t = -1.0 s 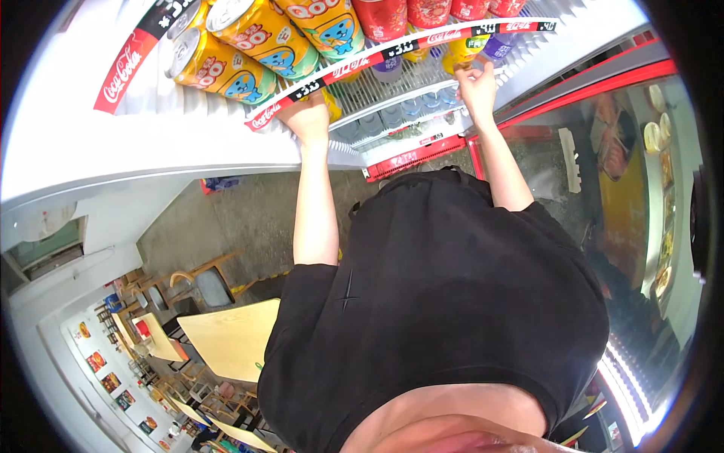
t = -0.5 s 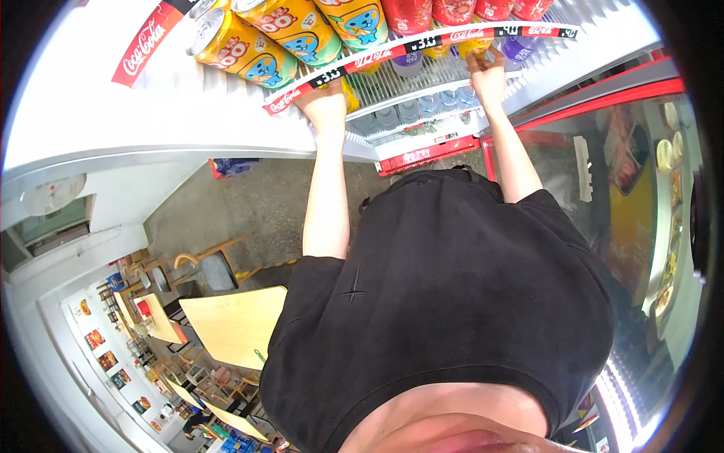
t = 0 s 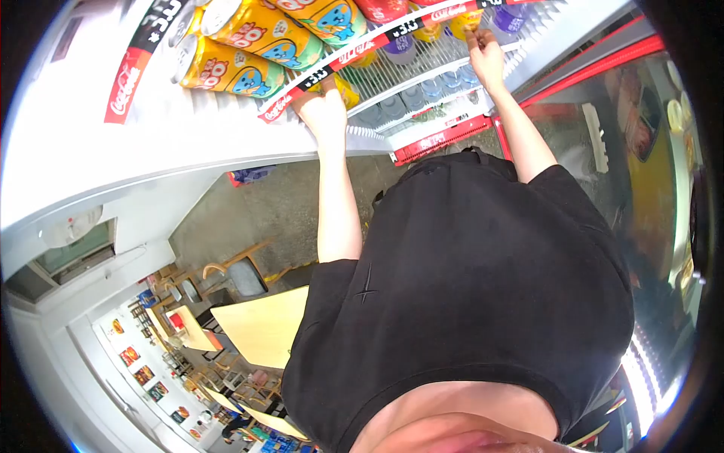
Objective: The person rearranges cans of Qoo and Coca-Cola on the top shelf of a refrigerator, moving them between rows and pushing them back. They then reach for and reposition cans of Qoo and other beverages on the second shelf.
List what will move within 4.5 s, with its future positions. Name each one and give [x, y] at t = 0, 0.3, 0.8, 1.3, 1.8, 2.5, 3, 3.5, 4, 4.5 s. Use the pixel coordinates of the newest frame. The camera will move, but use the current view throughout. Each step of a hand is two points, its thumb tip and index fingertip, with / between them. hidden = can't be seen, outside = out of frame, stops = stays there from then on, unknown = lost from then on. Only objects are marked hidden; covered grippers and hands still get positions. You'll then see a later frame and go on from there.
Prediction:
left hand: [330, 74]/[299, 70] [343, 89]/[289, 89] [384, 111]/[355, 99] [395, 69]/[359, 55] [369, 48]/[367, 38] [385, 57]/[371, 39] [403, 82]/[385, 62] [402, 88]/[383, 66] stops

